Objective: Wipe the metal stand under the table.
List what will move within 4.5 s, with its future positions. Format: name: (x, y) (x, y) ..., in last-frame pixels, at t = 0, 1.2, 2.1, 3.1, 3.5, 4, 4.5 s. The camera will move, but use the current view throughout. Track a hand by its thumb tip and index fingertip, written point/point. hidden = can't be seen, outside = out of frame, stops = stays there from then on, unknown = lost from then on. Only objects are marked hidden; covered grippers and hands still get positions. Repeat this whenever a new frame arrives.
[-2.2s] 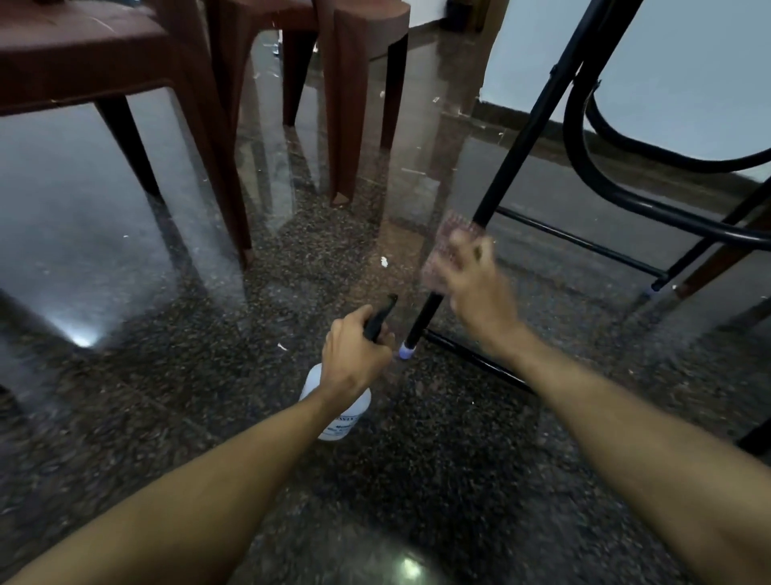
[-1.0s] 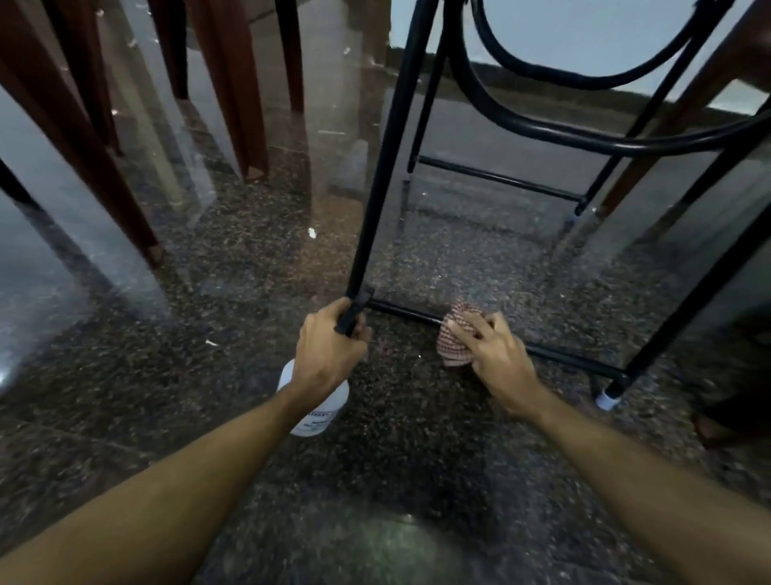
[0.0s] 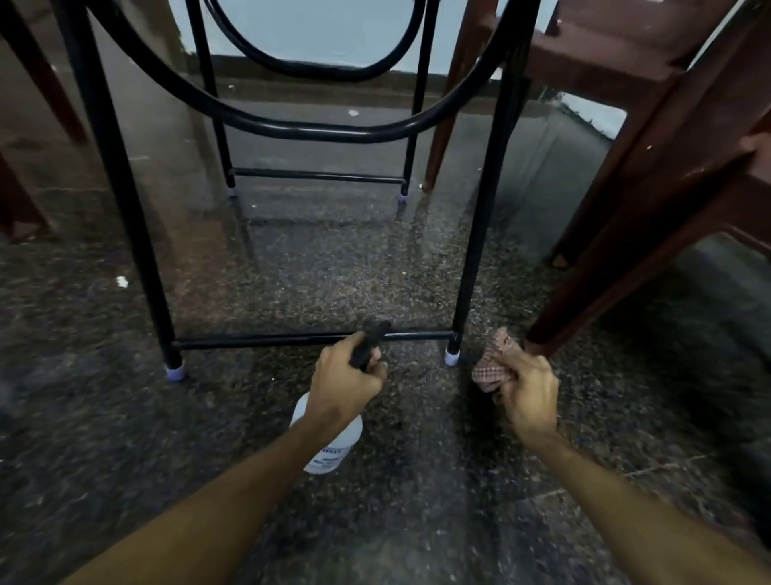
white spray bottle with black nozzle: (334, 437) (381, 348) (346, 271) hidden hidden hidden hidden
red and white checkered rag: (495, 361) (496, 307) (491, 159) hidden hidden hidden hidden
left hand: (380, 362)/(375, 362) (433, 269)/(431, 269) (405, 169)/(403, 158) unknown
right hand: (509, 383)/(493, 356) (512, 306)/(505, 305) (514, 149)/(509, 133) unknown

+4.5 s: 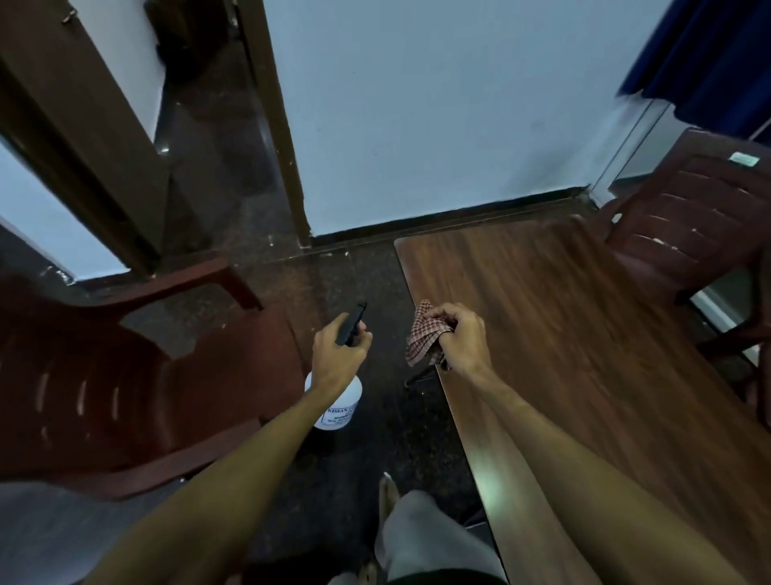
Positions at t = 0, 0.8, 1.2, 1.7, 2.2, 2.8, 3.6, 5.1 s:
white spray bottle with black nozzle: (337, 400) (377, 196) (402, 146) (459, 129) (514, 154) (509, 262) (489, 304) (458, 334)
red and white checkered rag: (426, 334) (451, 191) (463, 155) (504, 154) (520, 187) (501, 298) (465, 320) (428, 350)
left hand: (366, 335)/(363, 334) (405, 172)/(405, 169) (435, 135)/(436, 132) (492, 131)/(494, 129) (535, 169)/(536, 166) (521, 278)/(519, 273) (493, 315)/(494, 312) (450, 344)/(451, 341)
right hand: (452, 337)/(427, 317) (462, 198)/(455, 181) (471, 160)/(470, 148) (506, 161)/(511, 151) (513, 189)/(527, 190) (491, 298)/(504, 299) (455, 319)/(466, 319) (422, 351)/(427, 347)

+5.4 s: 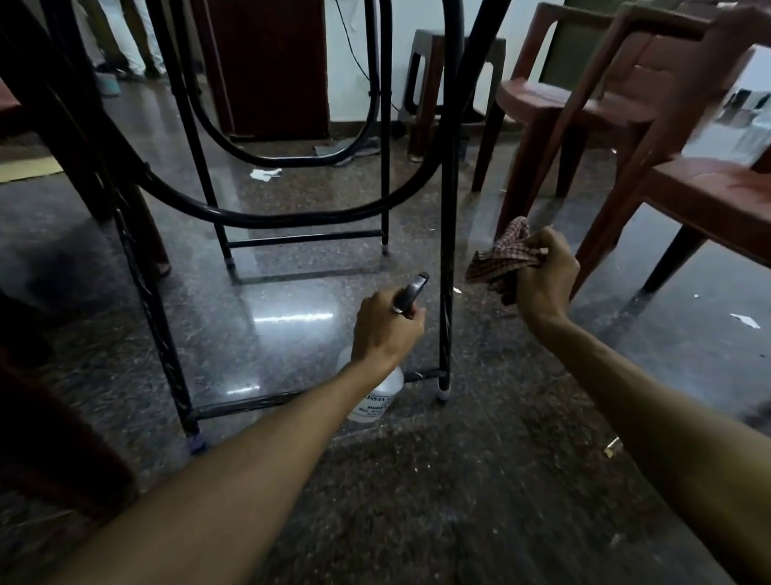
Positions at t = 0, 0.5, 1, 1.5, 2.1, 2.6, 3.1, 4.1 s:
white spray bottle with black nozzle: (376, 388) (368, 412) (357, 415) (371, 447) (356, 470) (323, 483) (283, 512) outside
red and white checkered rag: (505, 259) (446, 304) (447, 301) (480, 349) (436, 371) (435, 366) (398, 381) (280, 400)
left hand: (416, 307)/(411, 321) (408, 340)/(403, 345) (396, 344)/(390, 349) (417, 378)/(411, 384) (404, 405)/(396, 407) (367, 414)/(361, 414) (329, 431)/(321, 440) (205, 466)/(199, 477)
right hand: (528, 259)/(523, 254) (454, 303)/(457, 294) (459, 297)/(461, 295) (497, 347)/(493, 346) (449, 375)/(451, 369) (443, 380)/(437, 370) (404, 382)/(398, 355) (282, 408)/(285, 393)

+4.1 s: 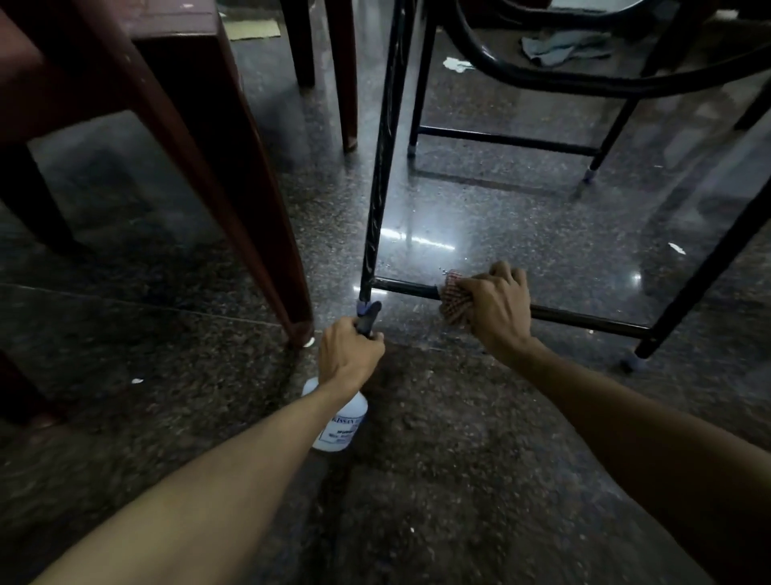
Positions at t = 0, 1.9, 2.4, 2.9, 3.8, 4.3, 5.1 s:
white spray bottle with black nozzle: (339, 415) (307, 252) (319, 202) (304, 286) (296, 388) (297, 402) (312, 393)
red and white checkered rag: (457, 298) (439, 54) outside (416, 106) (361, 289) (381, 285) (394, 291)
left hand: (382, 330)/(375, 337) (349, 125)/(337, 138) (345, 57)/(342, 54) (337, 177)/(326, 187) (323, 304)/(318, 311) (322, 319)/(318, 322) (340, 308)/(338, 314)
right hand: (457, 306)/(462, 292) (436, 79)/(426, 46) (410, 53)/outside (408, 100)/(397, 68) (366, 302)/(360, 283) (383, 306)/(378, 288) (401, 295)/(393, 266)

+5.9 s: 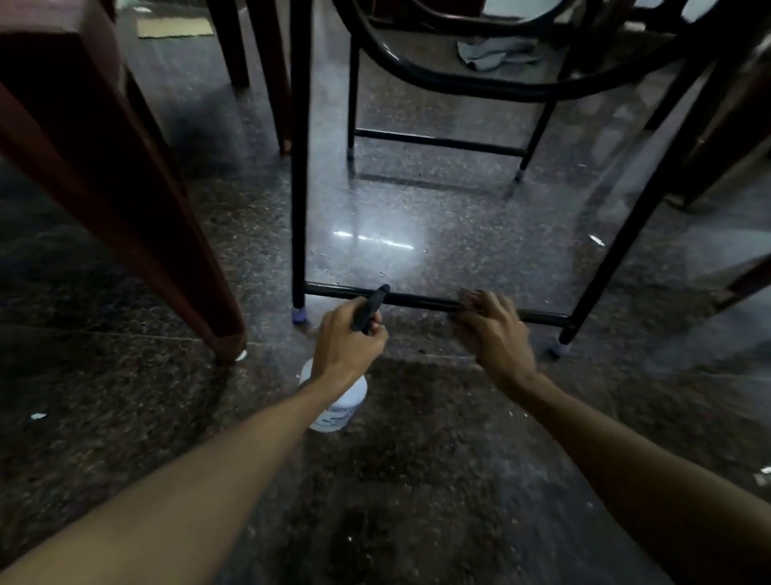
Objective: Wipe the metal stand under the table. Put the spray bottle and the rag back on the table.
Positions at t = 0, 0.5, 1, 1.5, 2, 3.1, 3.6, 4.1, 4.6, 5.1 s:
white spray bottle with black nozzle: (337, 399) (434, 404) (443, 401) (476, 373) (483, 357) (555, 227) (431, 294) hidden hidden hidden
red and white checkered rag: (467, 316) (562, 305) (538, 321) (597, 335) (629, 266) (729, 116) (579, 216) hidden hidden hidden
left hand: (376, 325)/(378, 325) (485, 337)/(479, 347) (496, 342)/(491, 344) (534, 310)/(533, 312) (549, 290)/(543, 293) (657, 105)/(655, 112) (509, 180)/(514, 177) unknown
right hand: (458, 326)/(458, 318) (567, 313)/(564, 298) (551, 343)/(547, 308) (602, 339)/(609, 328) (626, 265)/(632, 261) (765, 99)/(754, 96) (616, 202)/(600, 189) unknown

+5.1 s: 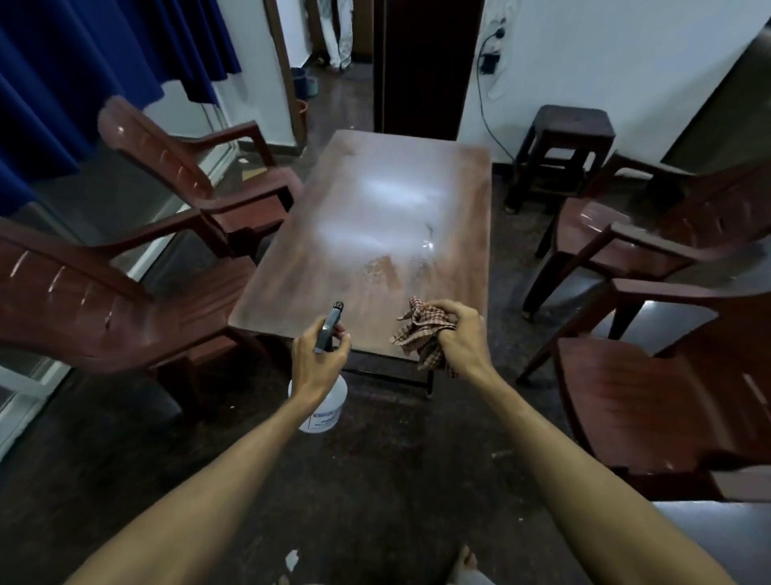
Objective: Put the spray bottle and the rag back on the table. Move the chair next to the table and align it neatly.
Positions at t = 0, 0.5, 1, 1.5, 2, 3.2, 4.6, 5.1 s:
white spray bottle with black nozzle: (322, 403) (444, 317) (460, 246) (463, 192) (454, 163) (461, 141) (444, 142) (444, 142)
red and white checkered rag: (424, 332) (525, 255) (509, 182) (499, 134) (460, 117) (430, 116) (460, 70) hidden
left hand: (346, 336)/(341, 339) (468, 254)/(469, 255) (467, 189)/(469, 189) (463, 143)/(465, 141) (441, 126)/(446, 124) (453, 111)/(456, 119) (546, 116)/(550, 121) (637, 108)/(651, 111)
right hand: (443, 334)/(426, 308) (545, 254)/(525, 234) (524, 176)/(506, 168) (508, 129)/(493, 124) (467, 112)/(451, 113) (422, 117)/(416, 124) (532, 100)/(533, 105) (618, 108)/(627, 115)

